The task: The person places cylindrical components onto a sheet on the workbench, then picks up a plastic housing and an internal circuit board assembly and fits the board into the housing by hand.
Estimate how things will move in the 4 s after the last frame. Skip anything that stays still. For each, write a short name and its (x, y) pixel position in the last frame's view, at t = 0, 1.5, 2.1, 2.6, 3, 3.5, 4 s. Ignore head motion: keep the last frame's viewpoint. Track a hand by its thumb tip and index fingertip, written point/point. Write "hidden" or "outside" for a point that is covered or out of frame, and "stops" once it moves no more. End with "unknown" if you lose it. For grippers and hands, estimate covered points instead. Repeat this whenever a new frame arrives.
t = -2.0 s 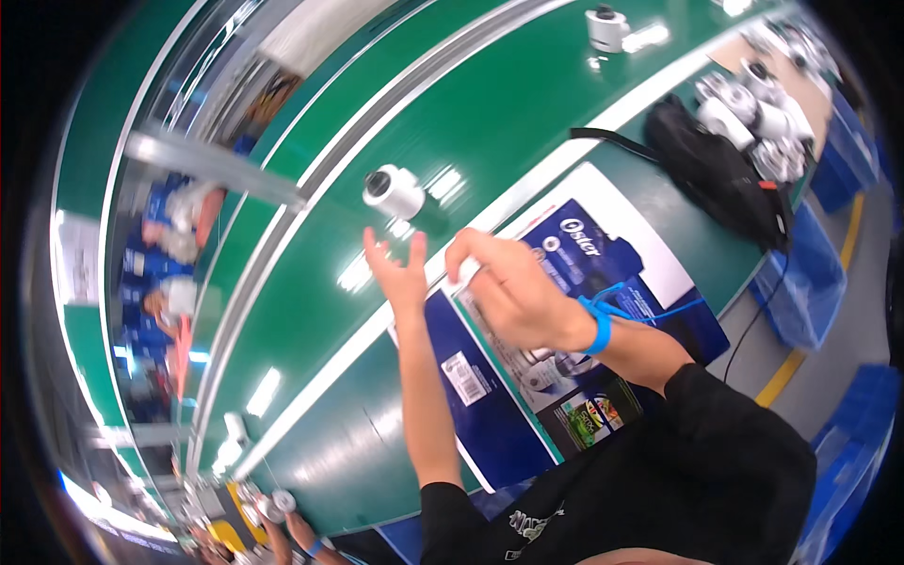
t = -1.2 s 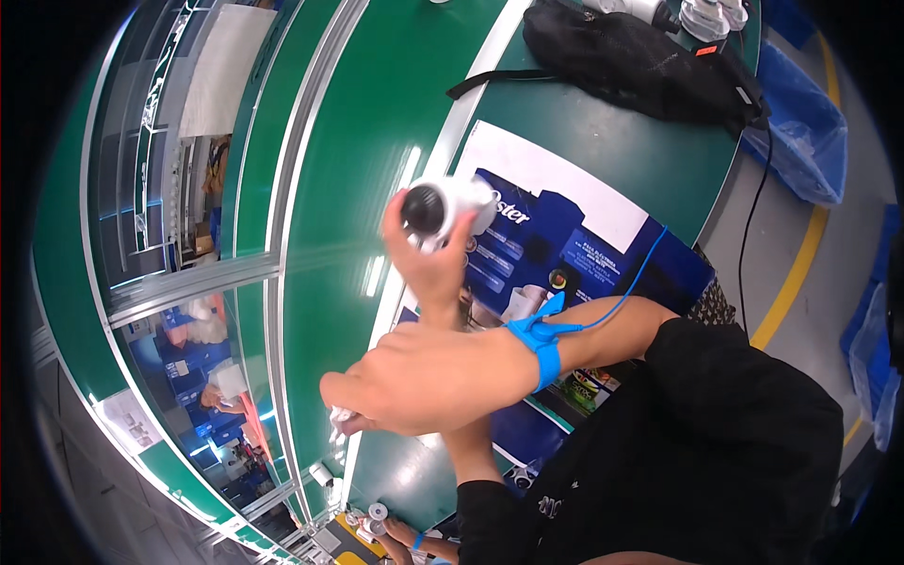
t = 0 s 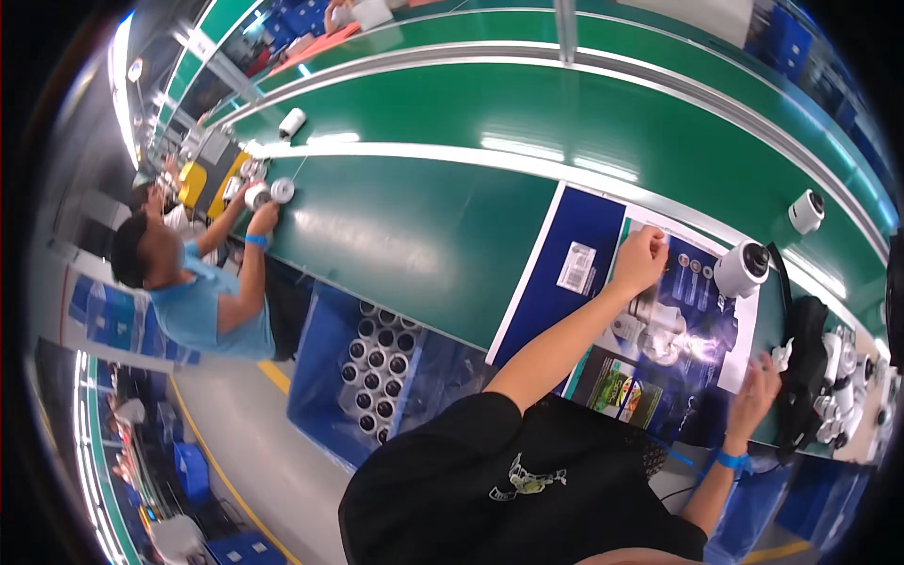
left hand: (663, 246)/(657, 238) (610, 247)/(603, 214) (600, 239)/(595, 211) (595, 243)/(596, 215) stops
right hand: (752, 370)/(753, 361) (704, 343)/(707, 315) (692, 334)/(699, 313) stops

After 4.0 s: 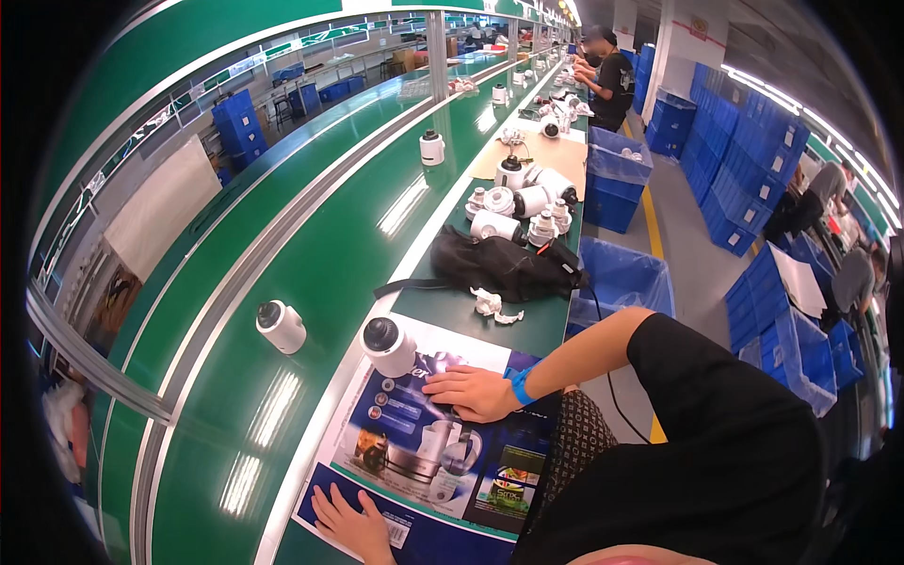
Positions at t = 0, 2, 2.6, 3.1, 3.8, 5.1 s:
white cylindrical housing with black cap: (280, 326) (244, 383) (244, 393) (398, 402) (417, 375) (417, 375)
left hand: (357, 498)/(330, 490) (259, 390)/(223, 376) (244, 386)/(211, 383) (411, 416)/(340, 400) (428, 439)/(414, 417) (429, 438)/(414, 417)
right hand: (458, 410)/(435, 400) (452, 414)/(431, 401) (451, 415)/(430, 403) (452, 417)/(450, 412) (454, 418)/(452, 412) (461, 420)/(457, 413)

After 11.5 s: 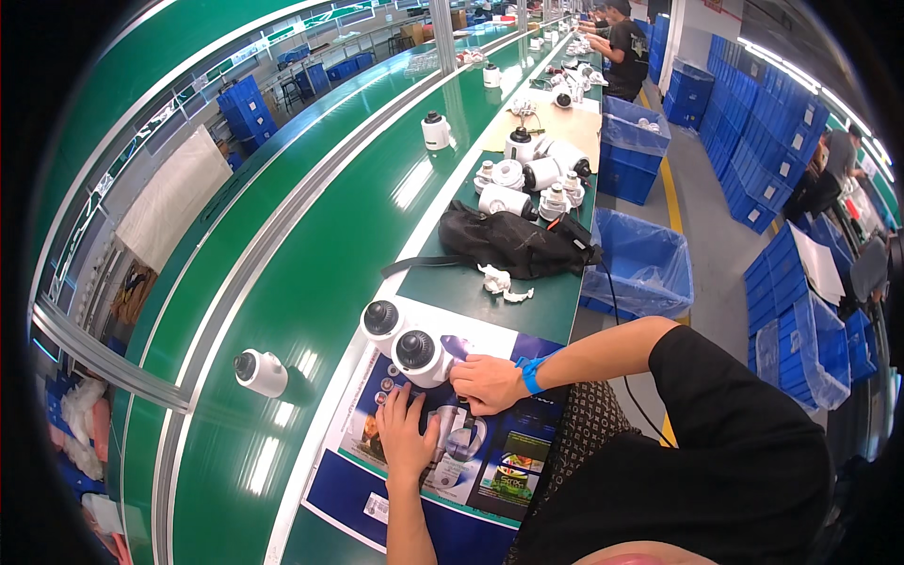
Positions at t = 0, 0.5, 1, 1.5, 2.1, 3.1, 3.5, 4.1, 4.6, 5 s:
white cylindrical housing with black cap: (260, 371) (254, 387) (252, 400) (361, 387) (369, 402) (397, 398) (395, 383) stops
left hand: (435, 419)/(421, 398) (270, 384)/(234, 375) (251, 402)/(215, 395) (329, 386)/(321, 372) (355, 384)/(328, 381) (394, 408)/(353, 386) (387, 388)/(345, 392) (354, 405)/(350, 403) (365, 407)/(365, 403) (363, 409)/(356, 401)
right hand: (471, 403)/(466, 393) (466, 406)/(469, 398) (465, 408)/(464, 400) (464, 394)/(465, 389) (473, 393)/(470, 388) (467, 406)/(470, 397) (465, 405)/(466, 398) (492, 376)/(474, 368) (579, 330)/(530, 326) (563, 340)/(525, 330)

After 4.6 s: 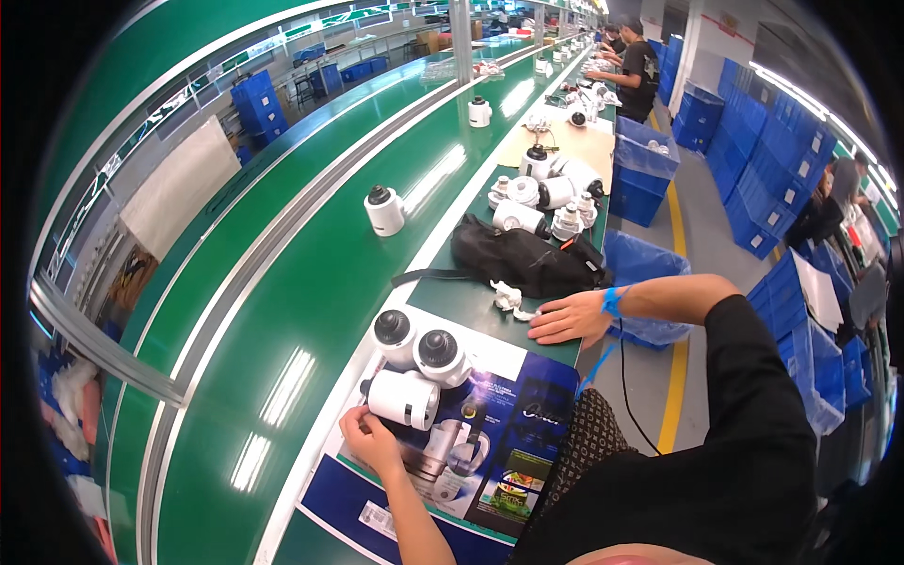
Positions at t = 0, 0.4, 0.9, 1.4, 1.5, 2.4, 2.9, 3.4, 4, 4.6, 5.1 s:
left hand: (365, 416)/(366, 412) (363, 417)/(356, 409) (367, 418)/(361, 407) (376, 418)/(364, 401) (379, 417)/(366, 400) (427, 420)/(415, 438) (426, 421)/(414, 433) (383, 415)/(403, 435) (342, 412)/(345, 403) (324, 419)/(334, 405) (443, 411)/(370, 385)
right hand: (583, 350)/(535, 344) (567, 359)/(531, 348) (567, 357)/(533, 348) unknown

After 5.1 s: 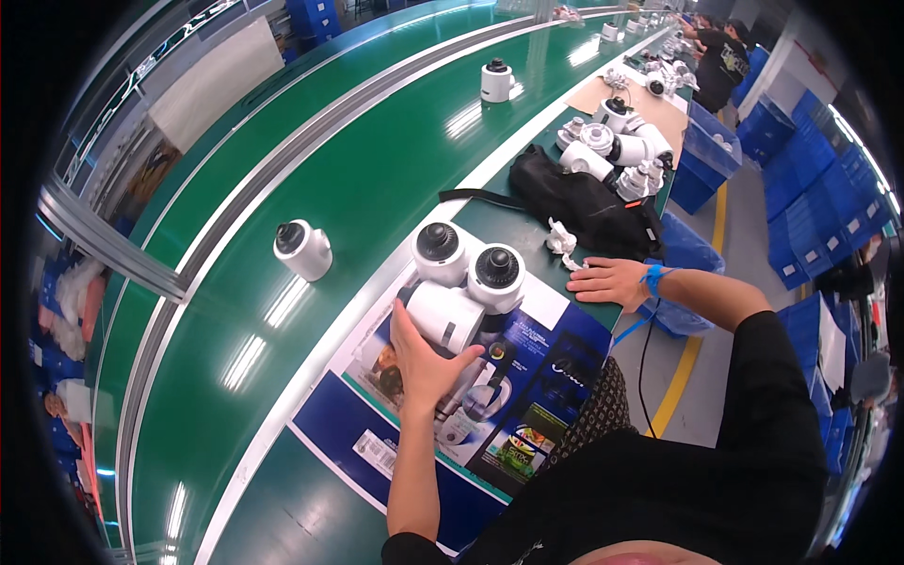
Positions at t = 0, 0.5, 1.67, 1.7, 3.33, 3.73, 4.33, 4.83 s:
white cylindrical housing with black cap: (442, 316) (416, 314) (429, 301) stops
left hand: (469, 345)/(396, 302) (439, 340)/(398, 314) (445, 341)/(436, 347) stops

